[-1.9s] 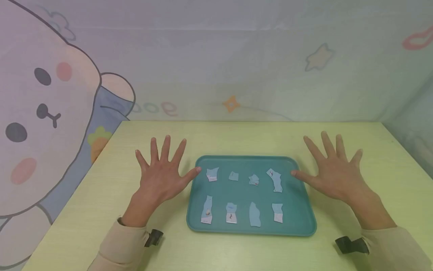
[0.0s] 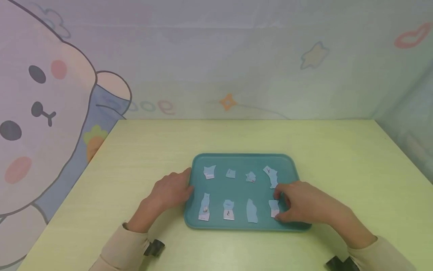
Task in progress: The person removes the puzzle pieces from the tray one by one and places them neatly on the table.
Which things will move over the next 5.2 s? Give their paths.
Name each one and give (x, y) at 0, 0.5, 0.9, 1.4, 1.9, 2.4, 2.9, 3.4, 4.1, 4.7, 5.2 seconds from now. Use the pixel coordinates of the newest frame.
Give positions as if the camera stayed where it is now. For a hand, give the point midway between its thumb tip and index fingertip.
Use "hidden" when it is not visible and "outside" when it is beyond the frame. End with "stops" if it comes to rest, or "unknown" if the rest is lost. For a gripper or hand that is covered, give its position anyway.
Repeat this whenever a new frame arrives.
short blue and white paper piece: (274, 209) (274, 204) (281, 193) (290, 182) (297, 173) (301, 167) (305, 162) (303, 157) (299, 157) stops
right hand: (271, 206) (271, 202) (278, 191) (287, 181) (293, 173) (296, 165) (299, 161) (298, 157) (294, 156) stops

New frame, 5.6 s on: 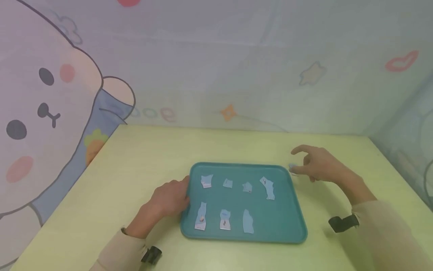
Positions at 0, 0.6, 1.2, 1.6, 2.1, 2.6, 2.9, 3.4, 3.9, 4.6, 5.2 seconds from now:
long plain blue paper piece: (248, 221) (248, 221) (248, 221) (248, 221) (248, 221) (248, 221) (248, 221) (250, 217) (257, 208) (263, 201) (270, 196)
right hand: (284, 161) (264, 178) (253, 194) (247, 206) (245, 216) (245, 216) (245, 217) (247, 213) (254, 203) (261, 197) (267, 192)

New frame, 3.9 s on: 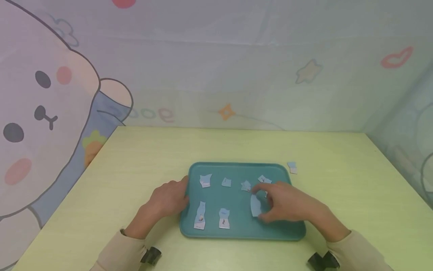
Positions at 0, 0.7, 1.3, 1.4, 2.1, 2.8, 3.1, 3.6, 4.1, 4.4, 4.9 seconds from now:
long plain blue paper piece: (256, 206) (262, 199) (269, 194) (270, 193) (278, 184) (285, 178) (288, 180) (293, 176) (297, 174) (301, 173) (304, 170)
right hand: (253, 202) (260, 196) (265, 190) (266, 189) (274, 181) (280, 176) (283, 177) (287, 174) (291, 172) (294, 170) (297, 168)

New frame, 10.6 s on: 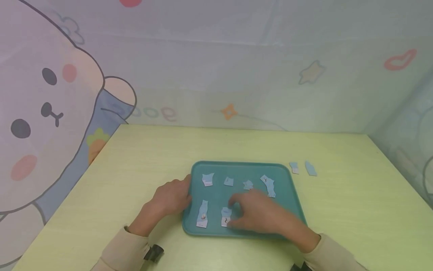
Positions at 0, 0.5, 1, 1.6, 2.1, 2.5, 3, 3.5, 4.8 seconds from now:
blue and white paper piece with red mark: (226, 217) (226, 217) (226, 217) (228, 210) (232, 207) (237, 200) (245, 190) (252, 184) (266, 177)
right hand: (227, 211) (227, 213) (228, 213) (229, 206) (233, 202) (238, 196) (246, 187) (253, 183) (265, 175)

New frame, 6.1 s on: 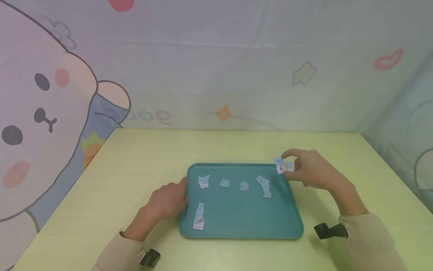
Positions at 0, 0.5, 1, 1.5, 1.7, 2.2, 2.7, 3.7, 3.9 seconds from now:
blue and white paper piece with red mark: (280, 165) (291, 161) (300, 159) (306, 159) (310, 159) (315, 158) (319, 160) (320, 165) (320, 165)
right hand: (278, 165) (287, 160) (295, 159) (301, 159) (304, 158) (309, 158) (313, 160) (314, 164) (314, 164)

